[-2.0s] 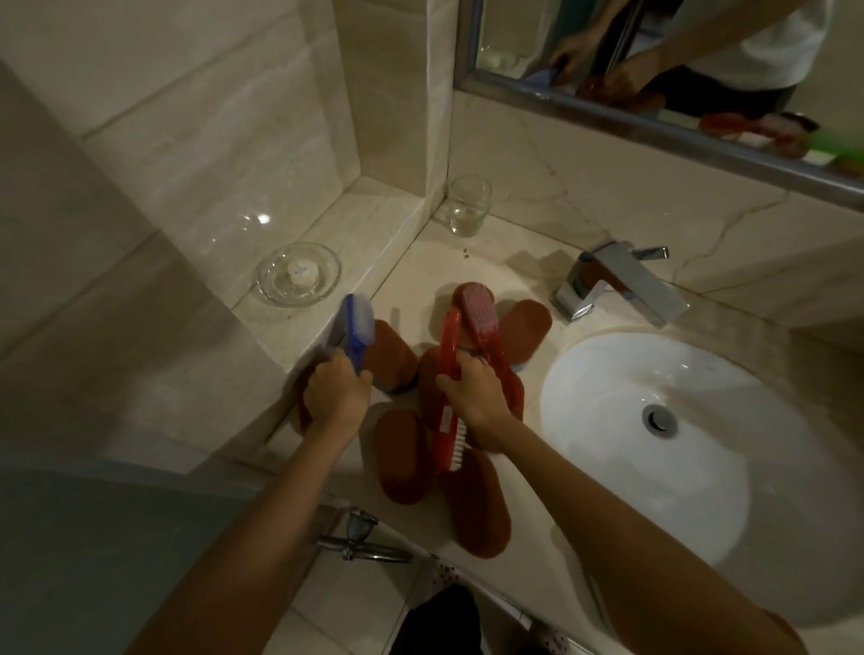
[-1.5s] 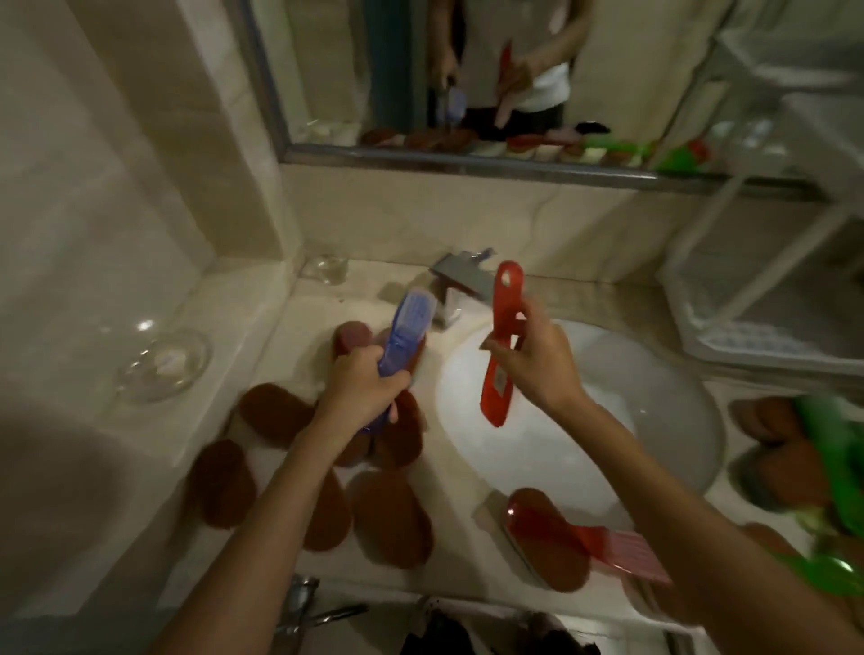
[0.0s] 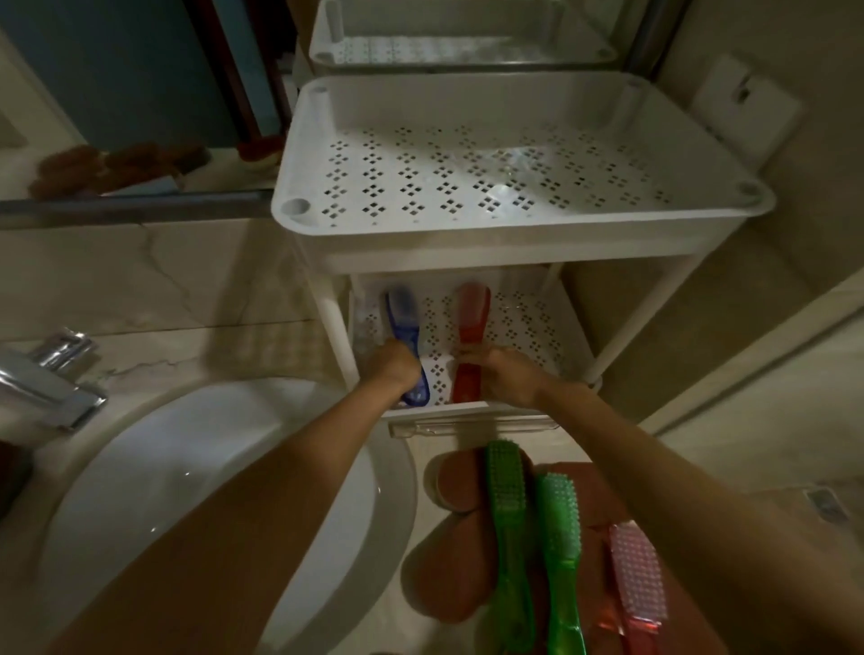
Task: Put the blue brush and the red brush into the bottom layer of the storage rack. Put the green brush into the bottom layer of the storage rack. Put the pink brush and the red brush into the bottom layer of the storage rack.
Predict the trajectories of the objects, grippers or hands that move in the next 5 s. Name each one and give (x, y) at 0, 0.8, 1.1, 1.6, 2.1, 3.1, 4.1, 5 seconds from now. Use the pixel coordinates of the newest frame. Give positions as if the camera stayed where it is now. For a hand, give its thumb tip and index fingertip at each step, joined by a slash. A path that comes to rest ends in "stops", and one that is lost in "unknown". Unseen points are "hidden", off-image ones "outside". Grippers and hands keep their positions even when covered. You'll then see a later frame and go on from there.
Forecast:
blue brush: (406, 338) (384, 331) stops
red brush: (470, 340) (418, 350) (416, 350) (413, 325) stops
green brush: (509, 540) (509, 540) (509, 540) (509, 540) (509, 537) (453, 357) (446, 343) (446, 331)
green brush: (562, 560) (562, 560) (562, 560) (562, 560) (554, 551) (512, 363) (476, 341) (479, 343)
red brush with pink bristles: (637, 587) (637, 587) (637, 587) (637, 587) (637, 587) (637, 587) (637, 587) outside
left hand: (405, 361)/(403, 373) (384, 320)/(373, 315) (378, 314)/(377, 308) (444, 386)/(434, 367) (525, 540)/(494, 534) (446, 354)/(444, 364) (432, 354)/(433, 365) (501, 528)/(507, 555)
right hand: (474, 382)/(460, 355) (428, 339)/(427, 338) (426, 340)/(424, 338) (500, 390)/(495, 383) (556, 584)/(577, 571) (518, 367)/(513, 375) (482, 340)/(484, 311) (630, 632)/(687, 617)

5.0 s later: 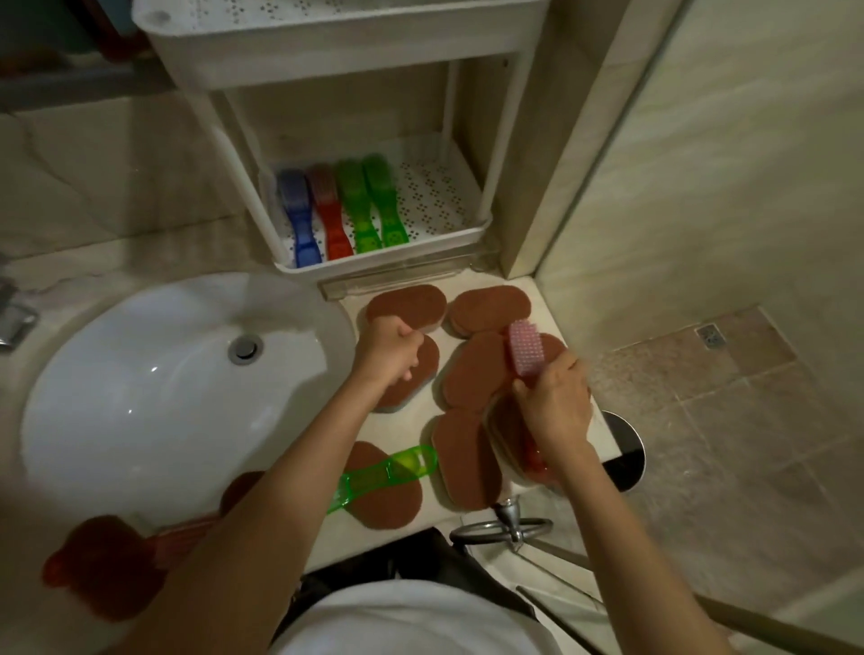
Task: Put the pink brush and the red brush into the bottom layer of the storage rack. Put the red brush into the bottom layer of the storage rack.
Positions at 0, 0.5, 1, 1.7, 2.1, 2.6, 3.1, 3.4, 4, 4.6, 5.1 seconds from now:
green brush: (382, 474) (382, 474) (361, 481) (401, 301) (390, 235) (392, 229) (406, 200) (446, 188) (437, 185) stops
red brush with pink bristles: (529, 378) (504, 350) (379, 411) (456, 281) (429, 187) (413, 195) stops
red brush with pink bristles: (142, 551) (142, 551) (142, 551) (142, 551) (142, 551) (142, 551) (142, 551) (142, 551) (142, 551) (142, 551) outside
left hand: (415, 330)/(420, 343) (389, 350)/(395, 356) (329, 522)/(342, 450) (373, 285)/(401, 260) (357, 215)/(377, 204) (356, 196)/(372, 179) (394, 164)/(410, 116) (357, 202)/(361, 154) (345, 198)/(345, 171) (73, 492)/(77, 471) outside
right hand: (518, 382)/(557, 365) (507, 375)/(520, 365) (393, 419)/(395, 420) (457, 277)/(451, 285) (437, 187)/(430, 203) (414, 187)/(418, 193) (407, 206)/(423, 207) (437, 197)/(449, 191) (437, 209)/(435, 207) (156, 502)/(169, 474) (120, 538)/(117, 521)

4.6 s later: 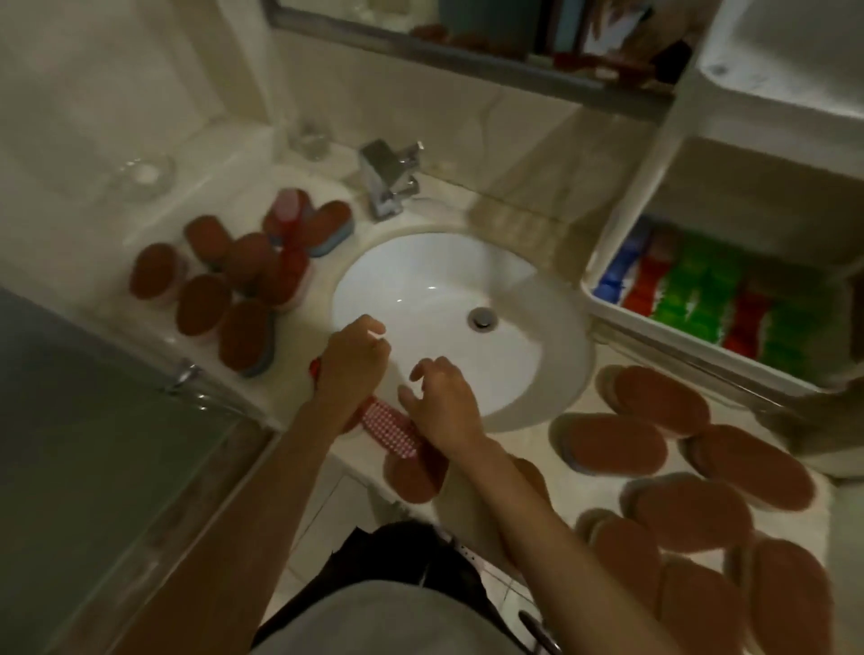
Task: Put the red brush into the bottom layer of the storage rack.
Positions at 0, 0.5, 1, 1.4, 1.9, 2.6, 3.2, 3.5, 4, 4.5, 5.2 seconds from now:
red brush with pink bristles: (371, 412) (325, 369) (228, 238) (194, 193) (210, 168) (528, 313) (675, 306) (667, 295) (659, 296) (654, 295) (656, 304)
red brush with pink bristles: (288, 232) (288, 232) (288, 232) (295, 229) (315, 225) (616, 375) (765, 338) (755, 324) (735, 313) (730, 320) (734, 332)
left hand: (374, 338)/(379, 326) (300, 335)/(306, 323) (223, 254)/(228, 266) (205, 225)/(212, 225) (214, 188)/(219, 187) (530, 313)/(527, 318) (669, 323)/(688, 318) (659, 306)/(663, 310) (666, 300)/(665, 310) (658, 287)/(665, 277) (648, 287)/(653, 289)
right hand: (399, 383)/(413, 371) (365, 384)/(367, 372) (267, 252)/(264, 211) (274, 231)/(290, 232) (296, 210)/(307, 214) (609, 375)/(600, 372) (780, 344)/(792, 338) (771, 322)/(773, 315) (746, 320)/(748, 310) (742, 323)/(737, 304) (737, 340)/(744, 302)

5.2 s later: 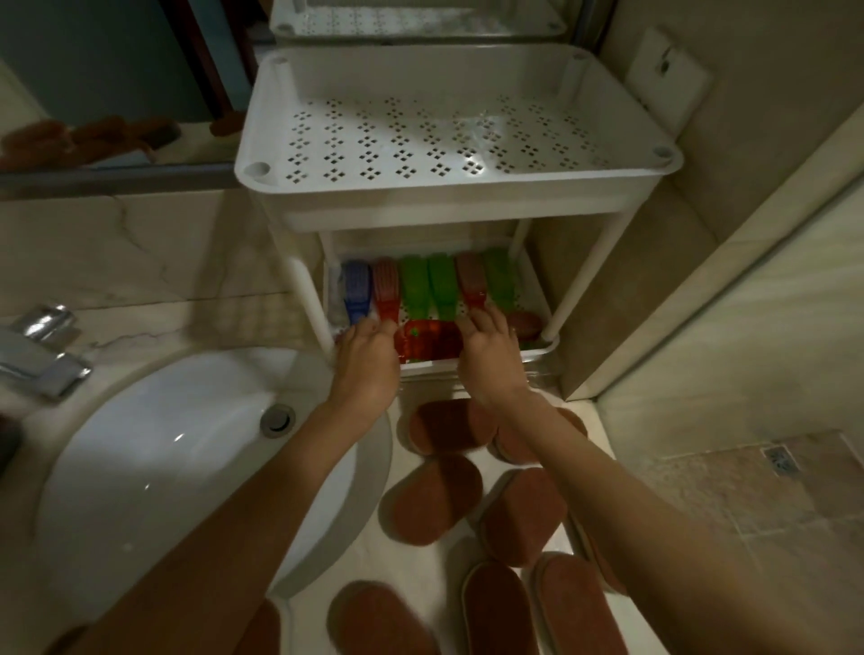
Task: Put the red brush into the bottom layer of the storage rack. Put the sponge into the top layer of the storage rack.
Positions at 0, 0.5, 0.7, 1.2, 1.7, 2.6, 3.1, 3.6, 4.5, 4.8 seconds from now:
brown oval sponge with cream base: (259, 628) (259, 628) (281, 621) (279, 536) (301, 119) (356, 128) (332, 102) (329, 96) (316, 107) (316, 107)
brown oval sponge with pink base: (382, 621) (382, 621) (380, 627) (362, 602) (478, 113) (432, 116) (405, 91) (406, 90) (417, 109) (417, 109)
left hand: (381, 342)/(389, 337) (244, 561)/(223, 526) outside/(234, 596) outside/(203, 545) (322, 142)/outside (361, 163)/(370, 84) (341, 123)/(342, 55) (352, 133)/(338, 60) outside outside
right hand: (474, 349)/(463, 309) (348, 583)/(359, 544) outside/(391, 605) outside/(387, 623) (406, 195)/(540, 101) (418, 152)/(434, 83) (382, 128)/(391, 67) (385, 130)/(392, 68) outside outside/(91, 641)

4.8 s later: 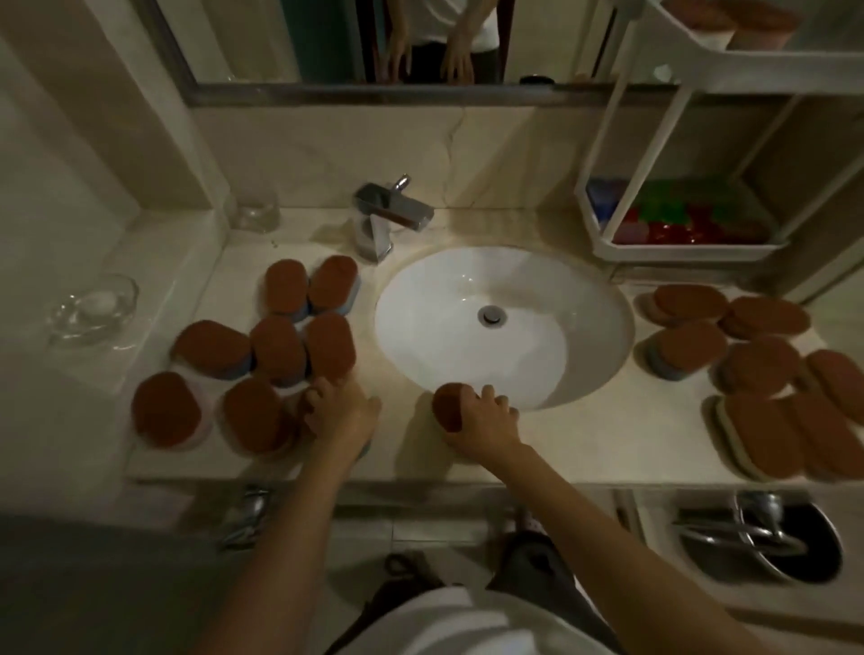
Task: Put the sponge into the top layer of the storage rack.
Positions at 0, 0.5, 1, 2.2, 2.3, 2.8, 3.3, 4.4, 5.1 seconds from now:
brown oval sponge with yellow base: (456, 411) (446, 413) (603, 243) (817, 16) (816, 13) (827, 13) stops
brown oval sponge with blue base: (335, 419) (343, 419) (494, 255) outside outside outside outside outside outside
left hand: (373, 395)/(351, 374) (379, 441)/(341, 376) (540, 280)/(494, 209) outside outside outside outside (828, 41)/(828, 2) (522, 103)/(513, 100)
right hand: (447, 429)/(466, 389) (436, 436)/(459, 390) (579, 264)/(612, 243) outside/(792, 0) outside/(798, 3) outside outside outside/(834, 8) (587, 103)/(567, 88)

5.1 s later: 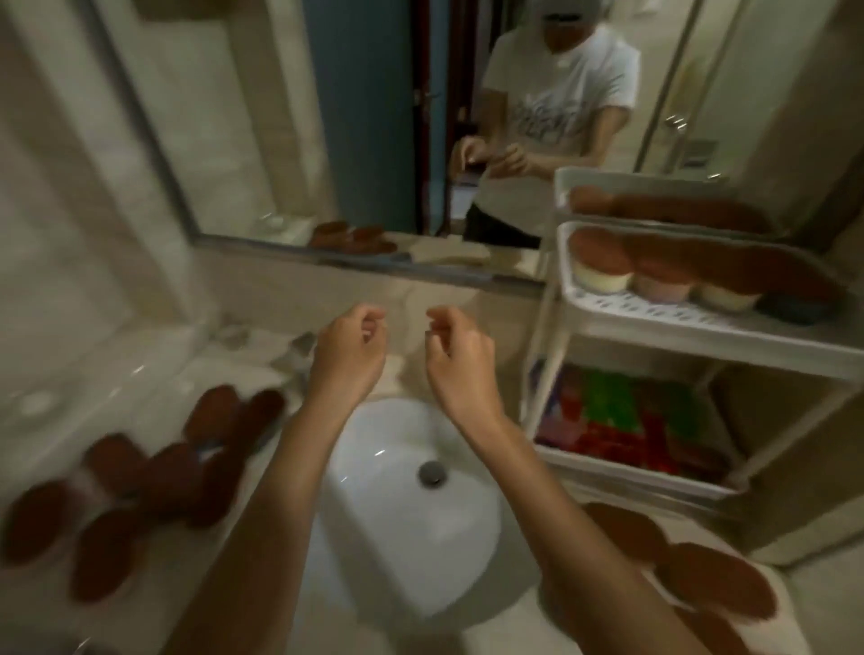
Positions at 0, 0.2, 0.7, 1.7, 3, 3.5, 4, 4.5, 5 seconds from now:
brown oval sponge with blue base: (170, 481) (170, 481) (164, 472) (324, 358) (689, 300) (682, 300) (668, 306) hidden hidden
brown oval sponge with pink base: (219, 488) (206, 485) (185, 482) (358, 372) (820, 305) (824, 319) (809, 328) hidden hidden
left hand: (379, 320)/(384, 310) (231, 414)/(247, 404) (161, 486)/(169, 461) (329, 391)/(320, 347) (692, 300)/(687, 282) (702, 298)/(711, 281) (505, 315)/(517, 306) (128, 497)/(139, 478) (54, 546)/(46, 525)
right hand: (436, 333)/(428, 311) (286, 418)/(279, 406) (195, 502)/(214, 478) (384, 412)/(411, 376) (785, 327)/(777, 273) (775, 312)/(746, 295) (570, 351)/(554, 332) (194, 516)/(191, 498) (91, 569)/(119, 530)

